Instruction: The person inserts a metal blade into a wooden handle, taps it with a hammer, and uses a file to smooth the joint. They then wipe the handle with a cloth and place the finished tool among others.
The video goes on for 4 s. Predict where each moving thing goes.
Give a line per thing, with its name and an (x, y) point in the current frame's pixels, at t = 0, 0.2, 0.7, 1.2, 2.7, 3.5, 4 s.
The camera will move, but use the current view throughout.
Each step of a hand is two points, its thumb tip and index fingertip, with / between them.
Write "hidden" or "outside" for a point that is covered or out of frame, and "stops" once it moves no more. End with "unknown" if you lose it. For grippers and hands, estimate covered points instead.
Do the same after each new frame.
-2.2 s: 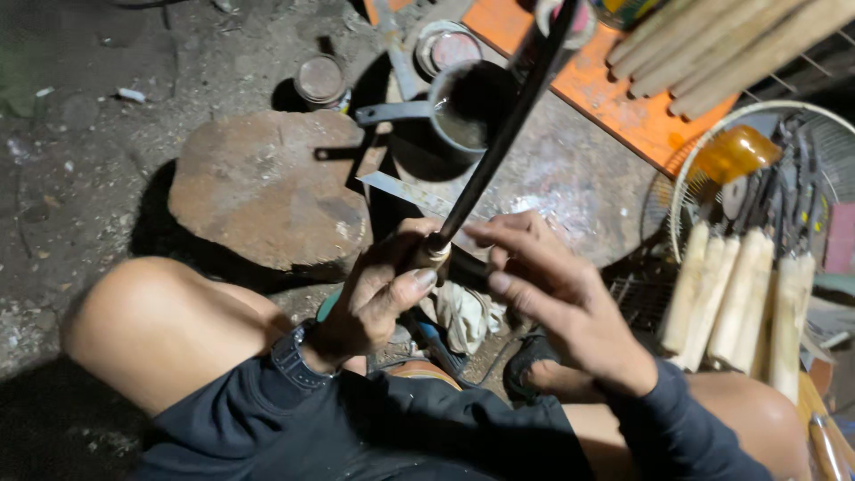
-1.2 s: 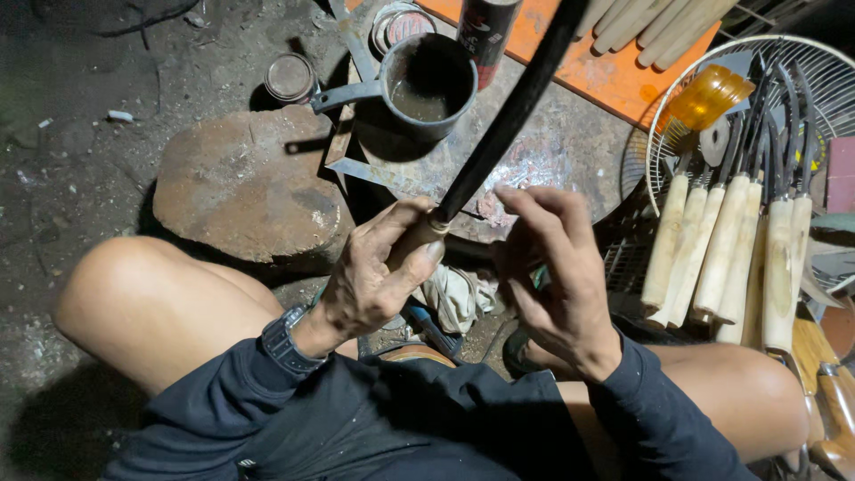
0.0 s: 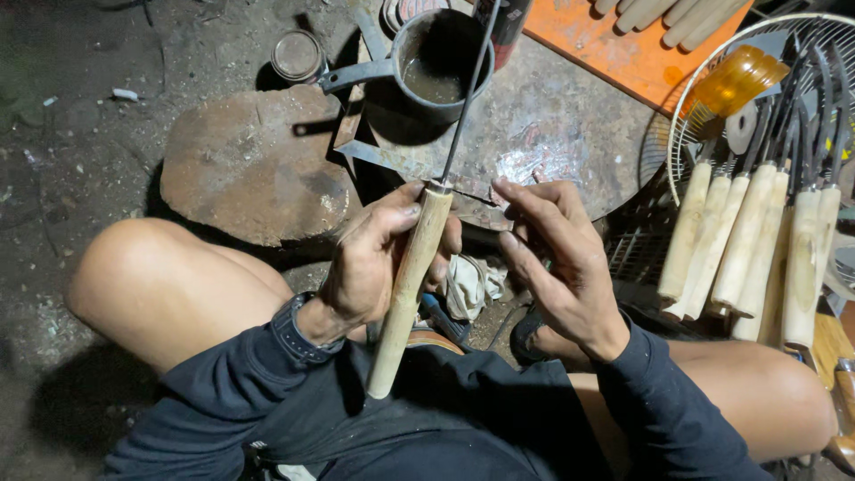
long curved blade with pale wooden handle: (437, 195) (439, 188) (408, 181) (403, 178) (422, 185) (422, 178) (413, 180)
narrow metal putty spatula: (541, 178) (541, 178) (550, 195) (542, 216) (466, 226) (467, 254) (541, 214)
left hand: (407, 206)/(447, 203) (409, 203)/(441, 184) (391, 203)/(406, 177) (377, 198)/(409, 187) (395, 199)/(430, 196) (392, 196)/(425, 195) (392, 197)/(420, 189)
right hand: (504, 241)/(499, 183) (508, 235)/(502, 191) (578, 240)/(571, 213) (570, 247)/(556, 214) (507, 255)/(478, 222) (514, 270)/(482, 240) (549, 223)/(547, 210)

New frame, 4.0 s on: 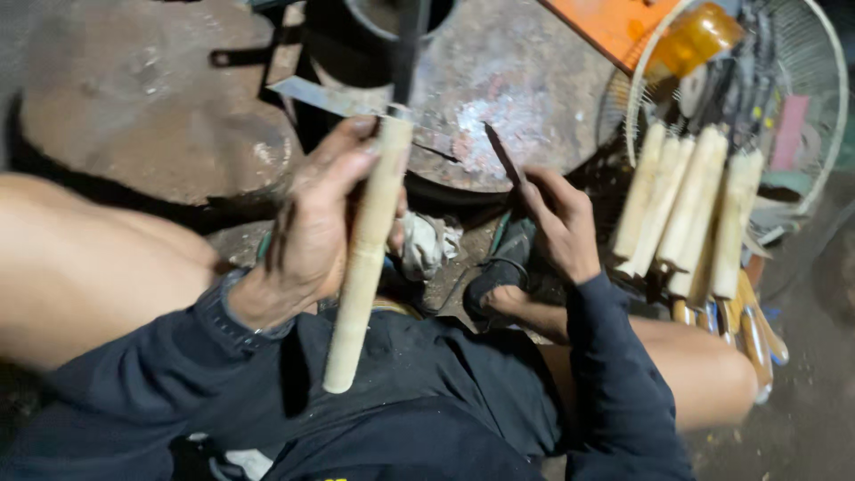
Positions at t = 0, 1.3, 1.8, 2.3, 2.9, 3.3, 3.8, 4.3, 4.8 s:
long curved blade with pale wooden handle: (397, 126) (388, 138) (387, 134) (382, 141) (336, 96) (324, 57) (356, 72) (303, 11) (295, 91)
narrow metal putty spatula: (514, 174) (534, 168) (529, 162) (540, 147) (541, 155) (543, 162) (546, 176) stops
left hand: (371, 146)/(402, 137) (400, 161)/(406, 166) (351, 151)/(394, 155) (369, 171)/(378, 138) (330, 133)/(355, 118) (300, 91)/(343, 98) (318, 105)/(353, 87) (260, 3)/(322, 9) outside
right hand: (523, 183)/(521, 169) (537, 179)/(552, 172) (539, 175)/(546, 165) (559, 131)/(560, 116) (454, 8)/(456, 9) (424, 130)/(399, 65) (399, 157)/(389, 71) (393, 280)/(339, 264) (394, 370)/(366, 335)

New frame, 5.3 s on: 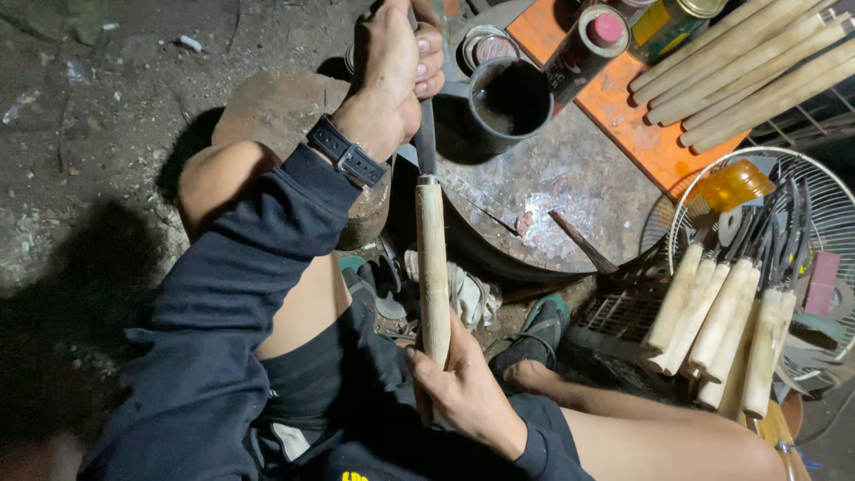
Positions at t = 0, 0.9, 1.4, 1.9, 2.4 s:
long curved blade with pale wooden handle: (427, 186) (476, 178) (452, 166) (435, 157) (763, 167)
left hand: outside/(425, 19) outside/(533, 9) (379, 124)/(379, 86) (462, 46)/(473, 27) (625, 234)/(631, 216)
right hand: (414, 357)/(416, 308) (420, 188)/(425, 176) (349, 158)/(349, 143) (400, 198)/(391, 170) (708, 193)/(727, 170)

